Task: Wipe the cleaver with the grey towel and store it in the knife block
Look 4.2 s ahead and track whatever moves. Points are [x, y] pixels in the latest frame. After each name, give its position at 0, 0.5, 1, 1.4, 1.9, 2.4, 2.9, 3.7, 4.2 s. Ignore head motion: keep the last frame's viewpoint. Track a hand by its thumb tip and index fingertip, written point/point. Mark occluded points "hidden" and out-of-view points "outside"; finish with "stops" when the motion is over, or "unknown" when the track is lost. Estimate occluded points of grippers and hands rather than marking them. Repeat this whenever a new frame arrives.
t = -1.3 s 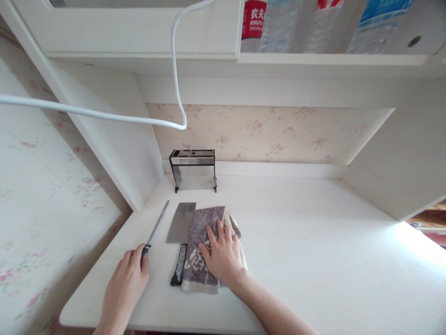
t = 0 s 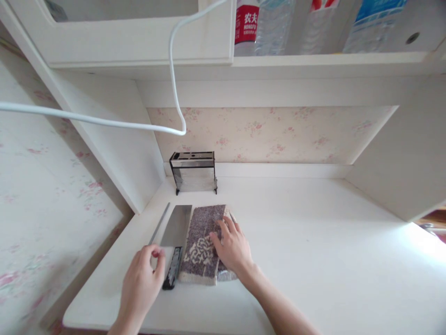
left hand: [163, 252]/[160, 252] [233, 230]/[229, 235] stops
right hand: [214, 233]/[218, 221] [239, 232]/[233, 228] stops

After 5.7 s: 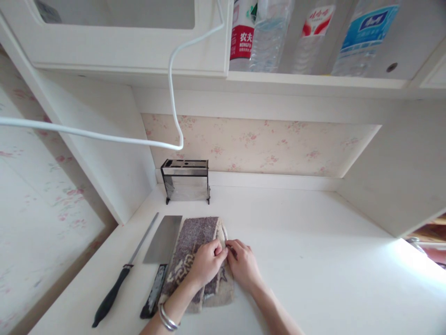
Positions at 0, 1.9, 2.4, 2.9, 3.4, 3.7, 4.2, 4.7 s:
grey patterned towel: [197, 258] [197, 258] [197, 258] [197, 258] [217, 271] [216, 269] [226, 269] [224, 274]
metal knife block: [186, 181] [220, 174] [240, 180] stops
left hand: [226, 248]/[217, 256] [204, 169]/[204, 162] [229, 174]/[227, 164] [214, 223]/[215, 223] [228, 240]/[228, 241] [226, 240]/[226, 241] [224, 251]/[224, 254] [167, 278]/[157, 288]
right hand: [230, 249]/[224, 245] [234, 174]/[237, 167] [256, 178]/[256, 170] [249, 218]/[250, 213] [232, 246]/[232, 229] [225, 259]/[235, 226] [236, 260]/[233, 236] [235, 265]/[230, 243]

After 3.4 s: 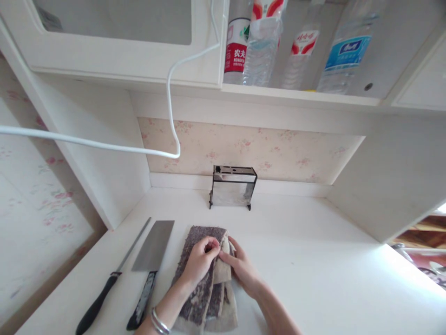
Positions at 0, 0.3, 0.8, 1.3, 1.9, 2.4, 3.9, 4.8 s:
grey patterned towel: [208, 277] [206, 276] [216, 276] [214, 281] [230, 245] [247, 237] [275, 237] hidden
steel cleaver: [150, 262] [150, 262] [150, 262] [154, 260] [155, 254] [204, 240] [241, 270] [238, 240]
left hand: [220, 246]/[220, 247] [218, 246]/[218, 247] [216, 257]/[216, 260] [157, 286]/[146, 297] [153, 286]/[151, 287] [202, 280]/[198, 274] [230, 310]/[223, 311] [219, 267]/[225, 286]
right hand: [224, 252]/[225, 235] [216, 265]/[228, 231] [227, 267]/[226, 242] [226, 271]/[223, 249] [237, 250]/[236, 238] [246, 244]/[245, 230] [266, 231]/[262, 229] unknown

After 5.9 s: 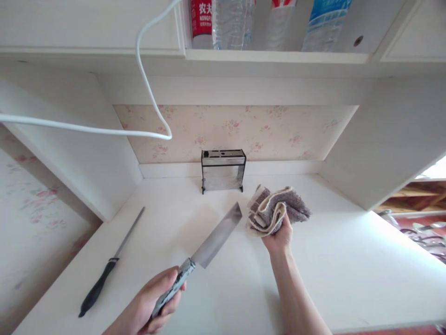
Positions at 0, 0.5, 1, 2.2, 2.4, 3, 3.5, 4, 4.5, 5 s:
grey patterned towel: [276, 209] [252, 222] [238, 225] [276, 212] [276, 213] [276, 213] [273, 213] [274, 214] [274, 215] [270, 216]
steel cleaver: [206, 250] [208, 211] [246, 198] [228, 236] [228, 235] [229, 235] stops
left hand: [176, 269]/[184, 291] [201, 250]/[201, 253] [231, 264]/[238, 254] [233, 268]/[228, 274] [234, 264]/[229, 269] [234, 264]/[231, 269] [234, 262]/[231, 266] [235, 262]/[232, 266] [234, 259]/[232, 263] [239, 266]/[236, 259]
right hand: [280, 209]/[274, 204] [259, 222]/[253, 221] [238, 222]/[237, 220] [283, 209]/[276, 205] [285, 210]/[278, 205] [284, 210]/[277, 204] [283, 210]/[275, 203] stops

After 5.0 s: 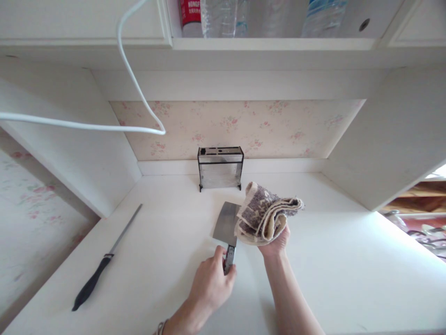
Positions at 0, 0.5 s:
left hand: [231, 265]/[229, 258] [243, 272]/[241, 266]

